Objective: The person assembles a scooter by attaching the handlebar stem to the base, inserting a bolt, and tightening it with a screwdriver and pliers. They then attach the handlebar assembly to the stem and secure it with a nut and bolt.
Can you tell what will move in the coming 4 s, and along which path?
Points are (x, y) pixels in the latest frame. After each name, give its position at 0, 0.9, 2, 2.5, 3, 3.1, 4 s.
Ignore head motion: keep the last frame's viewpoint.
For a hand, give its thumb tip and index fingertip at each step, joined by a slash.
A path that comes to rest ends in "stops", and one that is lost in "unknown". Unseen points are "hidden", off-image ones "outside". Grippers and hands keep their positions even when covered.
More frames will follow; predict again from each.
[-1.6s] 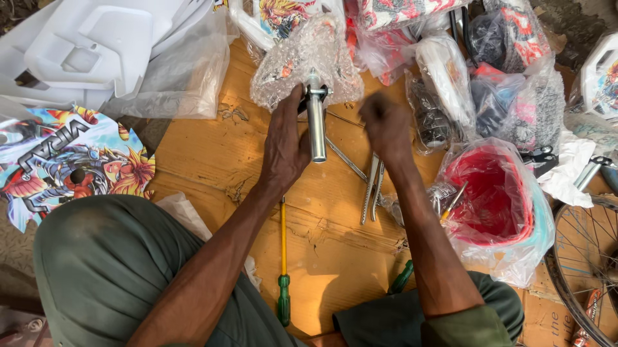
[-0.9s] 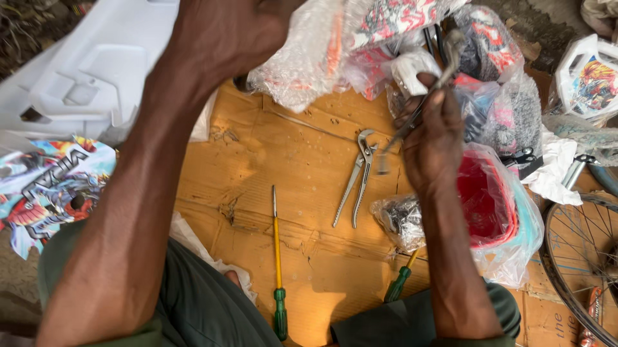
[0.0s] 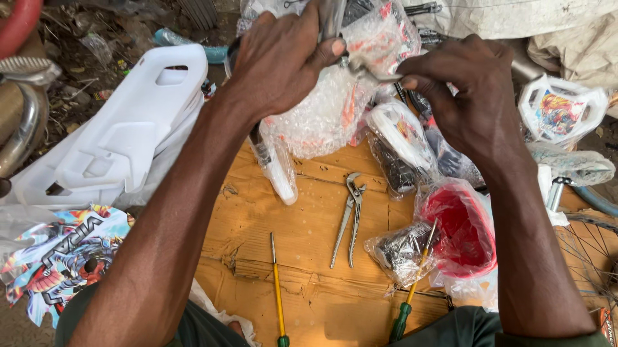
bubble-wrapped seat with metal post and backrest: (323, 92) (321, 92) (314, 103) (314, 105) (314, 107) (316, 106) (315, 98)
offset metal ring wrench: (396, 77) (396, 55) hidden hidden hidden (360, 75) (374, 52)
left hand: (347, 46)/(323, 19) (353, 50)/(329, 2) (347, 67)/(317, 73) unknown
right hand: (404, 75)/(403, 74) (413, 67)/(396, 63) (422, 59)/(424, 68) unknown

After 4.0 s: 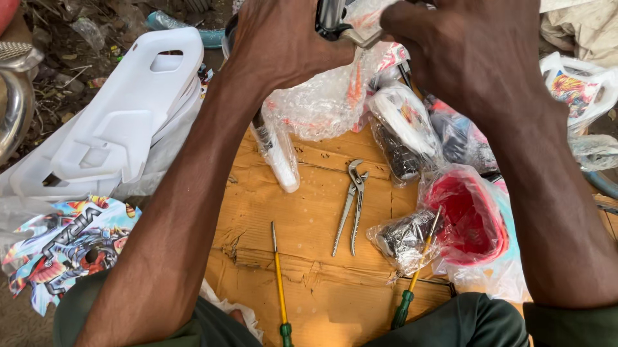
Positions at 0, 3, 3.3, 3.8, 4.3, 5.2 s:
offset metal ring wrench: (381, 33) hidden (364, 63) (375, 54) (370, 38) (381, 35)

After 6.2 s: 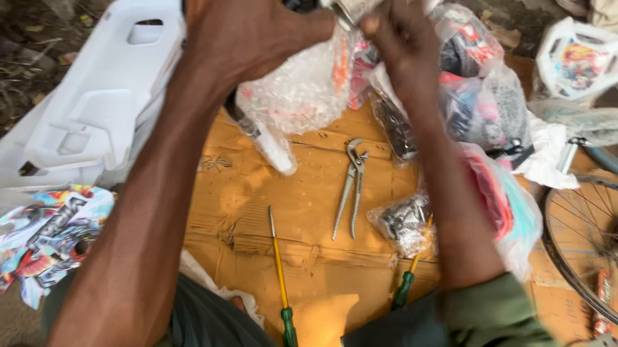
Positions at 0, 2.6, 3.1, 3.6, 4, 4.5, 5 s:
bubble-wrapped seat with metal post and backrest: (299, 77) (279, 119) (275, 113) (272, 109) (271, 106) (272, 106) (347, 56)
offset metal ring wrench: (355, 25) (335, 172) stops
left hand: (330, 22)/(303, 21) (255, 83)/(236, 84) (253, 82)/(246, 88) (243, 77)/(233, 85) (241, 73)/(214, 90) (241, 70)/(223, 84) outside/(186, 33)
right hand: (362, 19)/(359, 40) outside (318, 47)/(304, 43) (306, 38)/(290, 40) (311, 32)/(290, 51) (302, 39)/(305, 34) (331, 25)/(265, 49)

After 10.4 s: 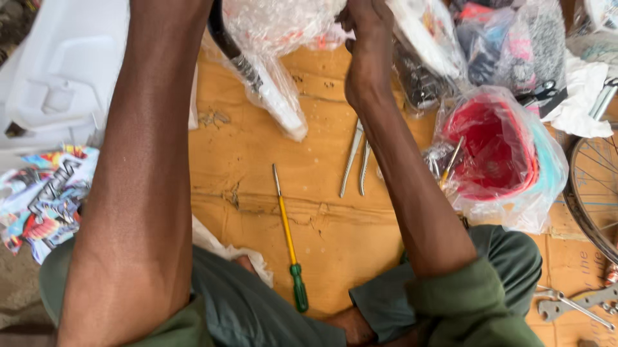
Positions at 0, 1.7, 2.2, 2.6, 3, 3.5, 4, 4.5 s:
bubble-wrapped seat with metal post and backrest: hidden outside (315, 1) outside outside outside (321, 9) (316, 2)

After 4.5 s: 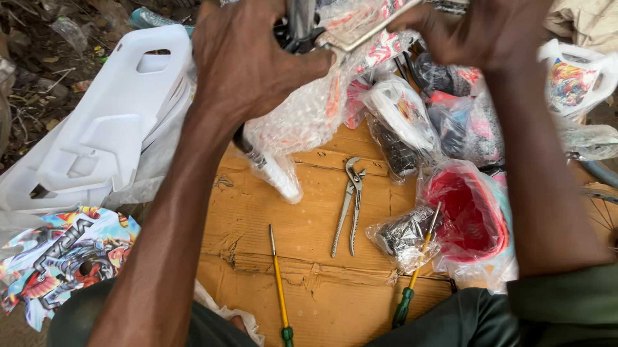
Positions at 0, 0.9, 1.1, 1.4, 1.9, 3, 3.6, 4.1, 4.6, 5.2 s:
bubble-wrapped seat with metal post and backrest: (309, 94) (311, 94) (301, 102) (315, 92) (318, 91) (316, 90) (316, 98) (312, 99) (312, 106) (342, 117)
offset metal ring wrench: (381, 26) (382, 63) (382, 68) (382, 80) (420, 10) hidden (439, 55) (416, 27) (391, 112) (370, 235)
left hand: (324, 67)/(297, 31) (326, 64)/(296, 20) (323, 64)/(296, 19) (343, 62)/(314, 9) (335, 68)/(313, 45) (333, 69)/(308, 51) (340, 77)/(308, 58) (331, 77)/(306, 58) (345, 90)/(292, 73) (377, 150)/(349, 110)

